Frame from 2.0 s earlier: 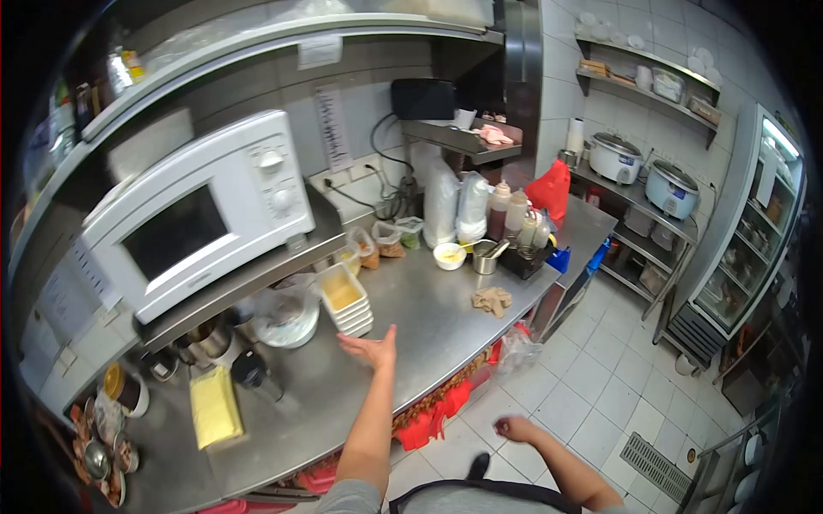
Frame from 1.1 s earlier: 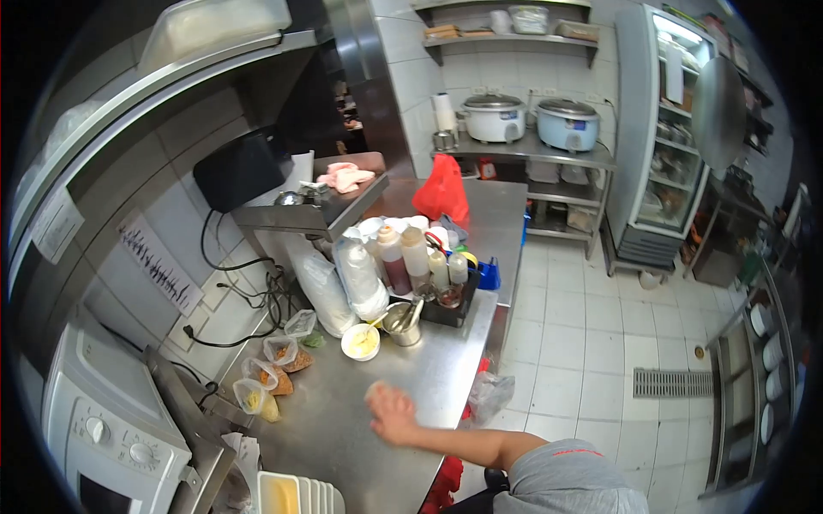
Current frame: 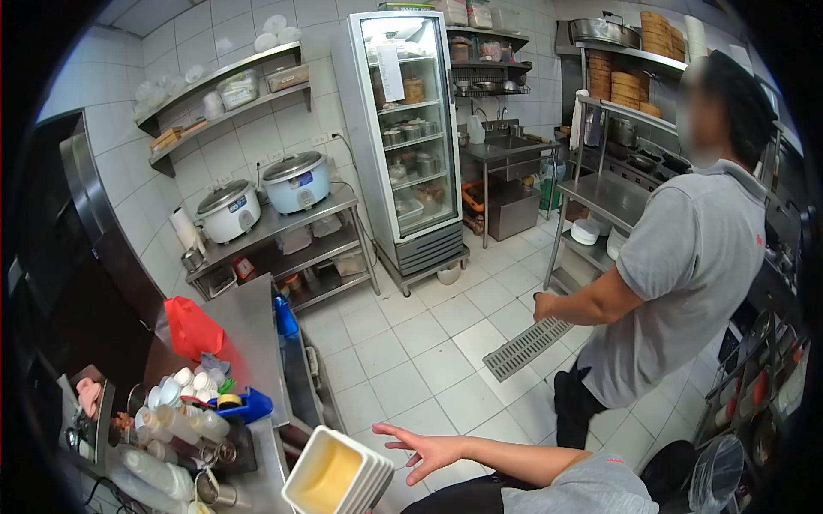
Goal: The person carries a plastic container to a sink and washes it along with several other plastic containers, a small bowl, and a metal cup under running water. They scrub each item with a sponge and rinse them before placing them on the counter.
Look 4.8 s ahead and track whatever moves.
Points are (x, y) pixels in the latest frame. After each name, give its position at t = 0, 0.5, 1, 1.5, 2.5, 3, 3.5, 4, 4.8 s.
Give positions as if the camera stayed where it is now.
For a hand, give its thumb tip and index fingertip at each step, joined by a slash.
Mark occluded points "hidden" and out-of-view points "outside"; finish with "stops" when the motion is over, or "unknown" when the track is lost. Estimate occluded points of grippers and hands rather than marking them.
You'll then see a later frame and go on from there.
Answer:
white rectangular plastic container: (327, 473) (392, 347) (404, 268) (431, 229) (590, 243) (598, 209) (607, 198) (578, 185) (549, 171)
left hand: (422, 497)/(391, 460) (390, 381)/(375, 346) (391, 294)/(392, 266) (424, 248)/(427, 233) (567, 250)/(583, 236) (580, 209)/(588, 194) (582, 191)/(580, 177) (556, 190)/(548, 179) (536, 180)/(533, 168)
right hand: (411, 485)/(379, 426) (416, 378)/(411, 336) (409, 293)/(415, 273) (440, 249)/(448, 229) (586, 265)/(606, 257) (596, 224)/(610, 219) (611, 211)/(616, 205) (586, 198)/(582, 187) (557, 180)/(554, 173)

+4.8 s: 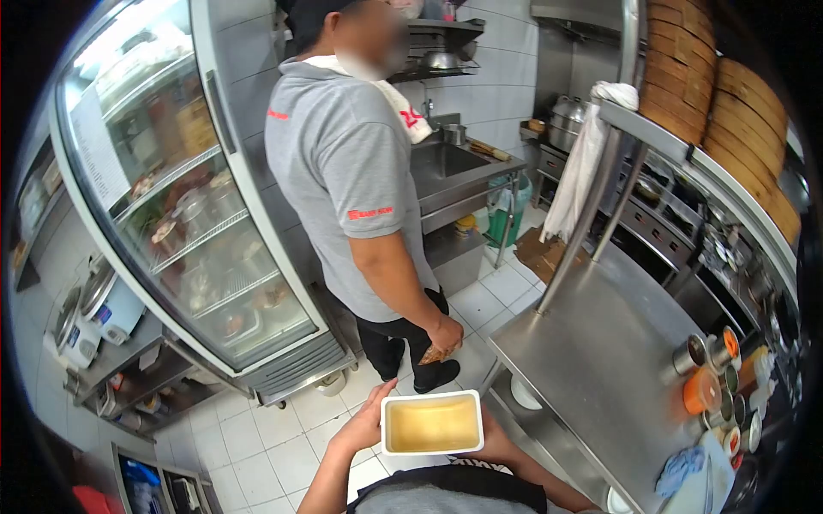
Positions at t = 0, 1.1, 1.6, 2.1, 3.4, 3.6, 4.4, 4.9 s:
white rectangular plastic container: (432, 423) (424, 395) (480, 408) (461, 391) (502, 269) (509, 249) (487, 162) (435, 157)
left hand: (394, 423)/(396, 380) (377, 401)/(383, 355) (437, 419)/(443, 375) (435, 419)/(433, 367) (443, 201)/(446, 182) (446, 189)/(445, 173) (482, 149)/(485, 153) (430, 156)/(426, 160)
right hand: (449, 452)/(457, 403) (441, 428)/(446, 378) (495, 439)/(504, 391) (483, 416)/(486, 373) (495, 283)/(514, 271) (494, 260)/(509, 254) (490, 173)/(499, 165) (448, 160)/(442, 147)

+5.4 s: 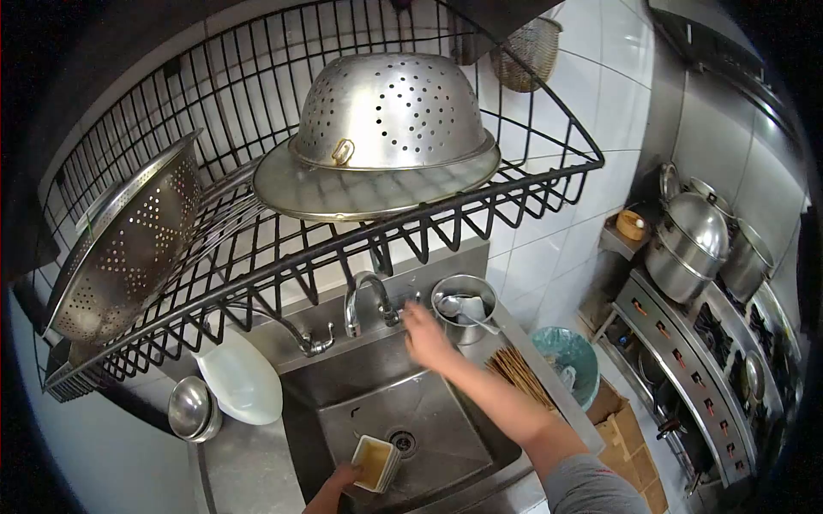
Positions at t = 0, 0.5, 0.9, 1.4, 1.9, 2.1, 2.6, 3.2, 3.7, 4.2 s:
white rectangular plastic container: (372, 463) (378, 458) (392, 452) (400, 401) (392, 405) (391, 418) (385, 445) (372, 448) (335, 449) (353, 441)
soapy green sponge: (472, 308) (472, 308) (472, 308) (472, 308) (463, 309) (462, 303) (448, 304) (387, 429) (350, 459) (361, 448)
long metal spoon: (468, 315) (459, 303) (528, 338) (512, 355) stops
left hand: (365, 466)/(355, 469) (361, 470)/(354, 466) (374, 459)/(373, 451) (379, 396)/(384, 388) (375, 390)/(373, 388) (367, 412)/(372, 404) (361, 434)/(368, 426) (347, 427)/(341, 414) (307, 444)/(333, 434) (324, 435)/(345, 425)
right hand: (410, 333)/(405, 313) (473, 317)/(475, 306) (555, 346)/(543, 339) (541, 380)/(530, 363) (473, 313)/(462, 304) (464, 319)/(449, 306) (433, 314)/(436, 302) (369, 446)/(374, 432) (352, 476)/(341, 469) (363, 463)/(353, 454)

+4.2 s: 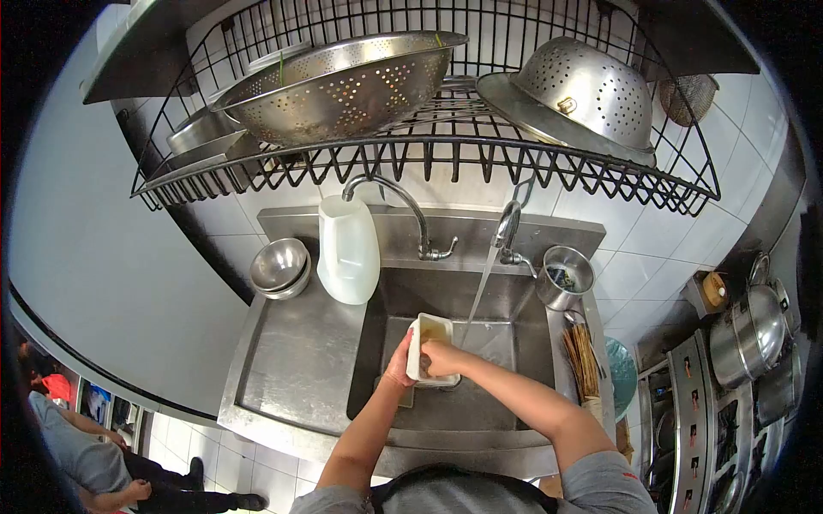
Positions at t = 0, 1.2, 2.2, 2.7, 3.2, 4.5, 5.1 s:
white rectangular plastic container: (431, 346) (422, 354) (429, 339) (415, 344) (424, 350) (421, 330) (418, 344)
soapy green sponge: (426, 360) (433, 354) (464, 328) (411, 334) (425, 319) (424, 339) (418, 371)
left hand: (409, 330)/(430, 329) (404, 329)/(418, 350) (390, 338)/(410, 344) (405, 341)/(420, 338) (398, 343)/(415, 337) (392, 320)/(418, 317) (391, 330)/(413, 330)
right hand: (428, 370)/(422, 359) (426, 359)/(430, 346) (454, 325)/(456, 316) (416, 343)/(410, 336) (425, 332)/(422, 321) (412, 340)/(419, 327) (407, 375)/(406, 362)

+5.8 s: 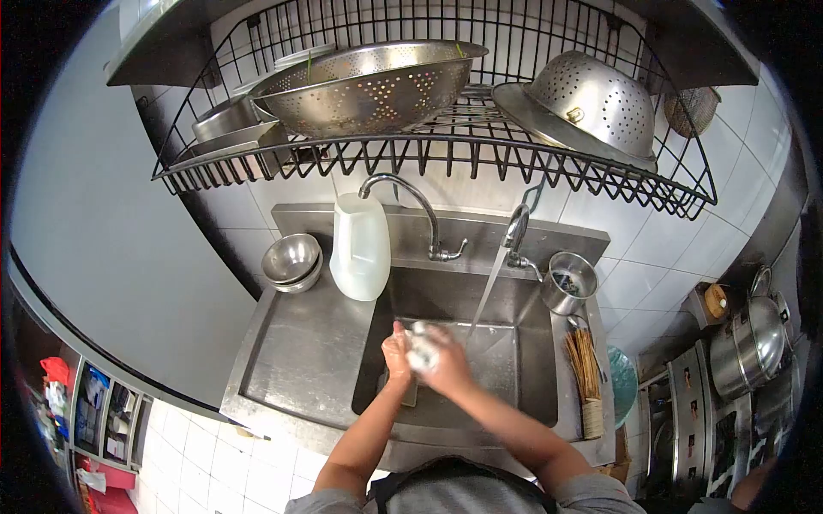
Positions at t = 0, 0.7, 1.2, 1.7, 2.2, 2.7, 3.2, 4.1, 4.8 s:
white rectangular plastic container: (417, 350) (445, 332) (340, 338) (323, 336) stops
soapy green sponge: (422, 347) (478, 338) (507, 332) (566, 281) (562, 284) (507, 342) (458, 378) (447, 340) (460, 361)
left hand: (397, 325)/(410, 345) (440, 347)/(431, 363) (358, 361)/(349, 357) (427, 375)/(432, 366) (427, 389)/(427, 387) (443, 378)/(436, 377) (444, 381)/(438, 381) (405, 336)/(415, 361) (443, 327)/(437, 335)
right hand: (419, 354)/(418, 338) (463, 330)/(447, 326) (516, 313)/(512, 317) (560, 289)/(567, 282) (556, 296)/(554, 288) (508, 349)/(501, 335) (463, 397)/(453, 382) (447, 351)/(442, 337) (445, 371)/(443, 366)

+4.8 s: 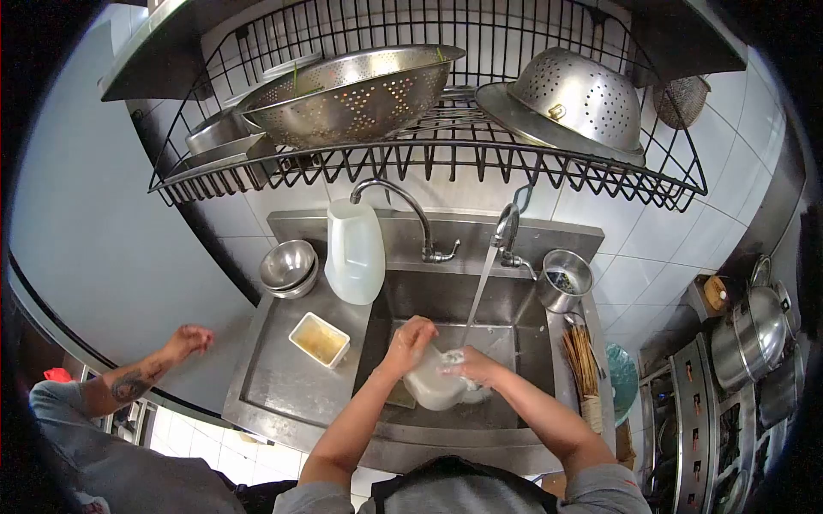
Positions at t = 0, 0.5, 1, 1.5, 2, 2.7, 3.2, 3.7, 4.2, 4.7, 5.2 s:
white rectangular plastic container: (436, 379) (460, 346) (526, 366) (552, 373) (564, 381) (577, 375) (562, 368) (538, 366) (478, 355) (444, 339) (448, 348)
soapy green sponge: (454, 361) (475, 338) (538, 345) (545, 364) (543, 384) (570, 362) (554, 380) (543, 355) (487, 346) (471, 355) (457, 349)
left hand: (435, 328)/(431, 336) (463, 359)/(445, 325) (501, 343)/(517, 351) (533, 353)/(550, 363) (550, 353)/(560, 365) (562, 348)/(568, 356) (551, 340)/(562, 348) (514, 325)/(511, 352) (444, 332)/(447, 357) (434, 342)/(447, 345) (451, 356)/(454, 365)
right hand: (439, 371)/(438, 366) (470, 332)/(470, 338) (522, 354)/(529, 351) (539, 380)/(540, 376) (544, 390)/(539, 389) (558, 376)/(560, 366) (547, 388)/(548, 373) (531, 361)/(538, 350) (479, 349)/(478, 346) (469, 346)/(468, 342) (450, 345)/(449, 338)

